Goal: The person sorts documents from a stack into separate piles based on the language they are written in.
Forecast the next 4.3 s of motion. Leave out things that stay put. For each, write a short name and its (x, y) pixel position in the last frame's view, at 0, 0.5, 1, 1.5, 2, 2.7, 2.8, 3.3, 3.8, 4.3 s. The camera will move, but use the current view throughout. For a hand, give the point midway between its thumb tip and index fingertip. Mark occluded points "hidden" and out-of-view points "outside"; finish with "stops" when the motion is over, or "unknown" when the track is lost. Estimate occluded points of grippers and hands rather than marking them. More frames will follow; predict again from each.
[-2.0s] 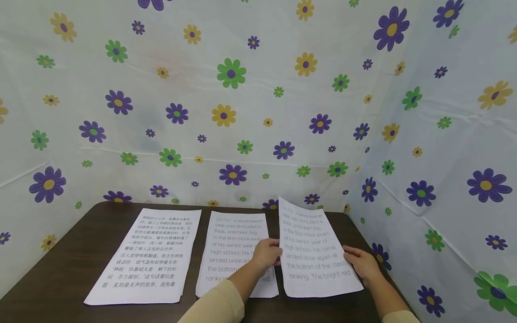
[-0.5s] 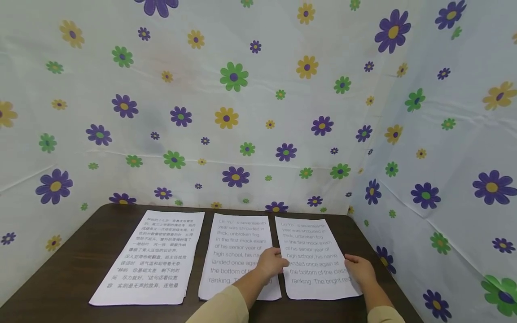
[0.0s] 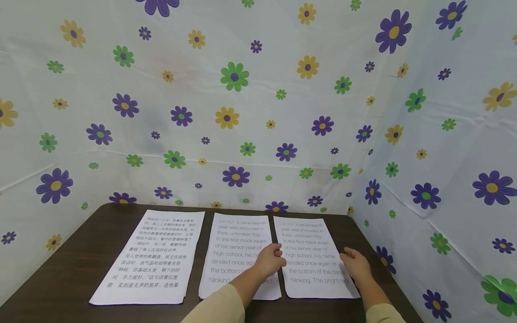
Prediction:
left hand: (284, 256) (272, 245) (249, 236) (228, 233) (210, 235) (206, 246) (207, 247) (209, 251) (207, 255) (206, 251)
right hand: (346, 254) (325, 244) (311, 240) (299, 239) (288, 239) (277, 247) (276, 249) (273, 252) stops

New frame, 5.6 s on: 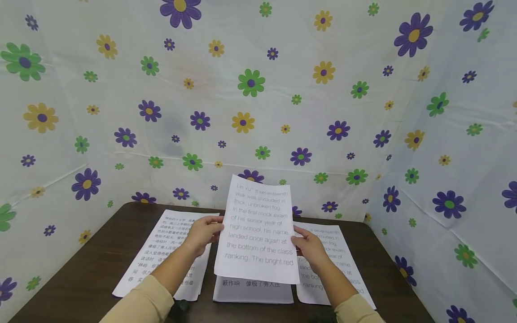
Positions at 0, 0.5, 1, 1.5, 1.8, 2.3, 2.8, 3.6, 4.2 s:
white sheet with English text: (258, 228) (270, 225) (290, 225) (303, 228) (313, 232) (326, 241) (330, 251) (329, 260) (329, 266)
left hand: (222, 224) (234, 220) (254, 221) (266, 224) (276, 228) (290, 235) (295, 243) (295, 251) (296, 259)
right hand: (293, 235) (306, 230) (327, 230) (339, 234) (349, 238) (362, 247) (366, 256) (364, 264) (363, 268)

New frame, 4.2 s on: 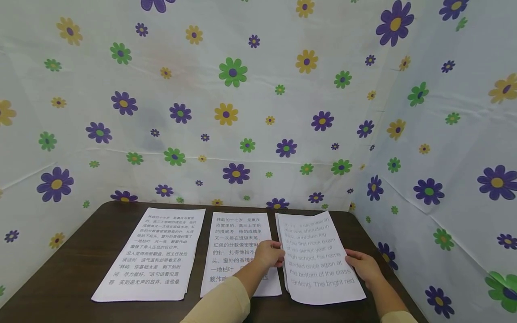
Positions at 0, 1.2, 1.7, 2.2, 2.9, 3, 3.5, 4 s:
left hand: (283, 252) (282, 251) (264, 239) (236, 230) (205, 224) (202, 225) (199, 237) (203, 247)
right hand: (348, 257) (345, 252) (327, 241) (312, 236) (291, 232) (289, 232) (280, 238) (274, 247)

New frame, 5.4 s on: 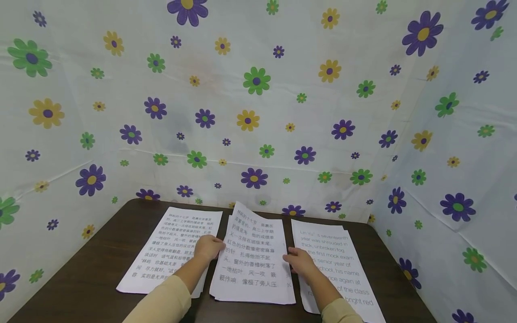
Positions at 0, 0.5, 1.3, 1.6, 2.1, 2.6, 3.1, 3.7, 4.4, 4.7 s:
white sheet with Chinese text: (254, 254) (254, 241) (254, 233) (250, 231) (232, 230) (217, 230) (206, 231) (193, 231) (185, 235) (185, 238)
left hand: (222, 249) (222, 234) (219, 228) (214, 227) (195, 225) (180, 226) (167, 227) (155, 225) (147, 229) (146, 231)
right hand: (287, 256) (288, 251) (290, 237) (284, 236) (267, 234) (253, 235) (242, 239) (228, 241) (219, 243) (217, 247)

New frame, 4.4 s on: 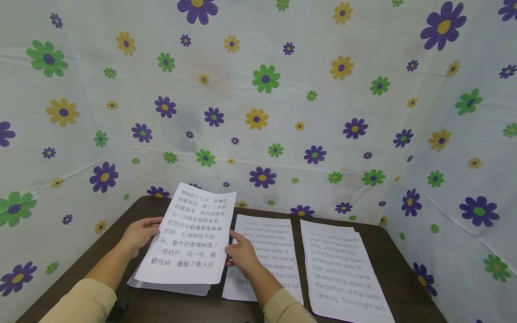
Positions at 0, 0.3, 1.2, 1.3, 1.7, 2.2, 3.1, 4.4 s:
white sheet with Chinese text: (193, 233) (193, 236) (189, 247) stops
left hand: (156, 227) (156, 228) (153, 236) (153, 237) (152, 240) (150, 242) (154, 228) (195, 220)
right hand: (227, 242) (225, 246) (219, 255) (219, 255) (217, 258) (215, 260) (218, 246) (260, 232)

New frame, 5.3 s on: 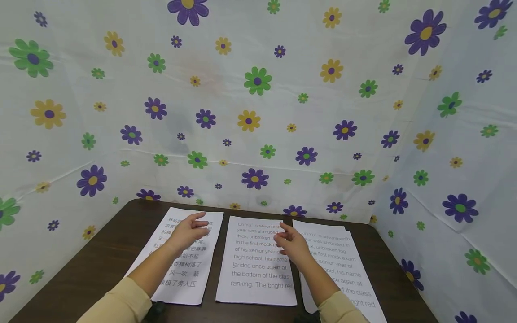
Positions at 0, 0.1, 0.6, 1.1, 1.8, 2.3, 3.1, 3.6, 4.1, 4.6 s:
left hand: (204, 224) (207, 224) (215, 226) (216, 231) (218, 241) (219, 249) (222, 254) (223, 255) (221, 253) (217, 248)
right hand: (277, 232) (279, 232) (289, 233) (291, 239) (292, 248) (290, 254) (289, 263) (284, 265) stops

